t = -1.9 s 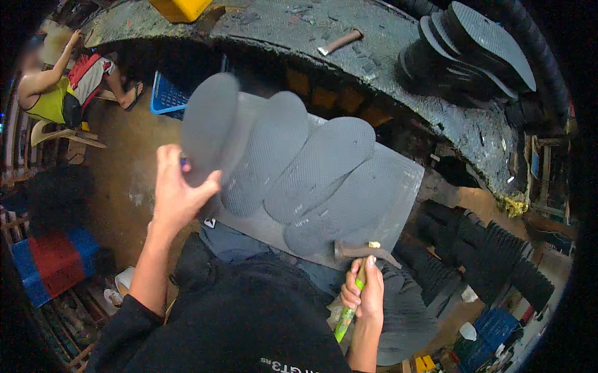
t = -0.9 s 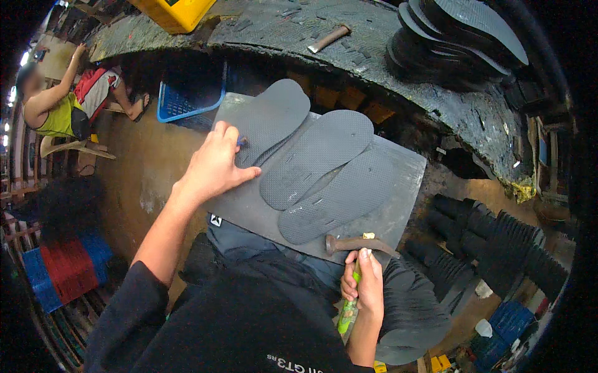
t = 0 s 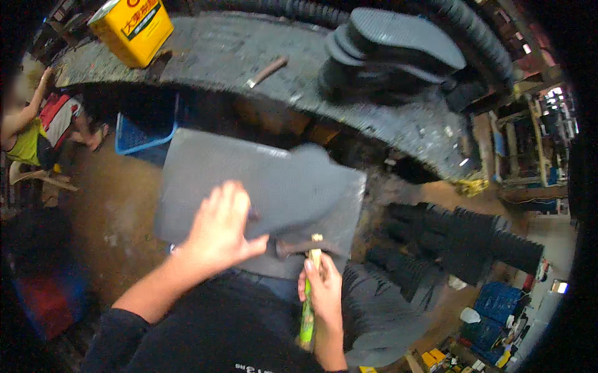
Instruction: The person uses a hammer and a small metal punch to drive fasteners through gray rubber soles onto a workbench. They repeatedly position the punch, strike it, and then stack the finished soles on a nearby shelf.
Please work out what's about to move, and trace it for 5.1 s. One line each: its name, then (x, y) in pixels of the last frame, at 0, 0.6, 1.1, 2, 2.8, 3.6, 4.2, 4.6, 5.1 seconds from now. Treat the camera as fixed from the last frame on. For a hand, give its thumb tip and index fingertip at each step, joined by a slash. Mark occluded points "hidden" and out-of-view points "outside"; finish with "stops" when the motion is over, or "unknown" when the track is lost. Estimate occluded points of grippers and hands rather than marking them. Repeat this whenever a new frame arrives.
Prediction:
hammer with green handle: (312, 272) (329, 253) (342, 251) stops
gray rubber sole: (288, 188) (451, 35) (409, 12) hidden hidden hidden hidden hidden hidden
stack of gray rubber soles: (391, 58) (391, 58) (391, 58) (416, 112) (225, 204) (227, 214) (225, 209) (229, 215) (220, 218)
small blue punch tool: (251, 214) (388, 9) outside hidden hidden hidden (142, 238) (169, 217) hidden
left hand: (255, 238)/(242, 201) (355, 82)/(357, 9) outside (383, 72)/(372, 92) (170, 200)/(168, 188) (165, 245)/(159, 207) (170, 254)/(158, 190) (189, 233)/(186, 196) (166, 237)/(157, 188)
right hand: (308, 260)/(306, 258) (329, 236)/(343, 246) (438, 22)/(451, 25) (471, 120)/(485, 117) (252, 239)/(292, 216) (267, 273)/(285, 237) (263, 279)/(288, 243) (266, 252)/(294, 223) (267, 281)/(293, 254)

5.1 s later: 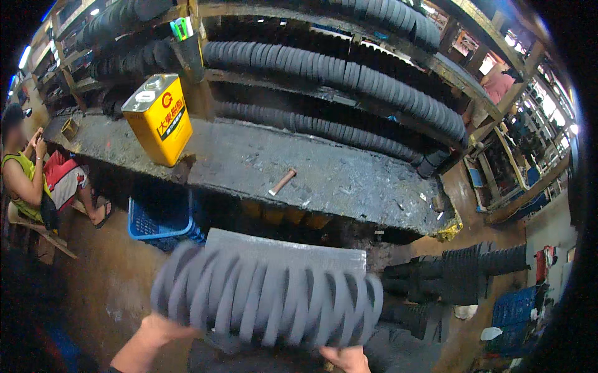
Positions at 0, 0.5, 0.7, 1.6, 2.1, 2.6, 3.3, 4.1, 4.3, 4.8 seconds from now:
stack of gray rubber soles: (267, 297) (255, 303) (268, 279) (487, 92) (467, 68) (460, 61) (449, 57) (454, 55) (454, 58) (458, 59)
left hand: (220, 315)/(213, 277) (218, 307)/(213, 279) (233, 308)/(229, 263) (486, 52)/(464, 41) (456, 38)/(438, 35) (444, 31)/(435, 20) (440, 23)/(422, 12) (442, 27)/(428, 18) stops
right hand: (307, 337)/(324, 314) (296, 342)/(317, 306) (335, 336)/(354, 302) (524, 105)/(509, 94) (502, 80)/(492, 73) (490, 63)/(479, 59) (477, 55)/(472, 60) (473, 90)/(476, 58) (477, 91)/(477, 59) (478, 91)/(488, 58)

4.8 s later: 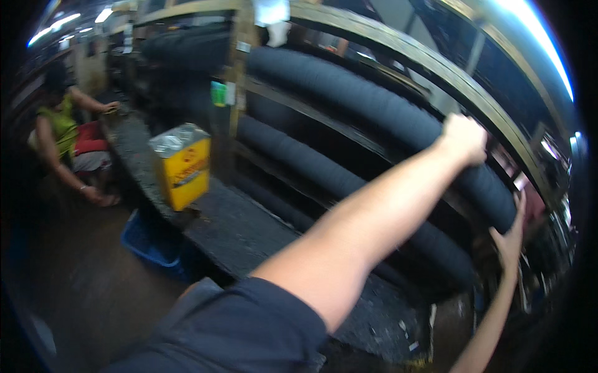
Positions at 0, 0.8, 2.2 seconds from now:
gray rectangular work board: (262, 346) (262, 346) (231, 349)
left hand: (476, 152)/(467, 141) (485, 152)/(478, 140) (157, 285)/(158, 290)
right hand: (496, 228)/(518, 190) (492, 234)/(521, 198) outside

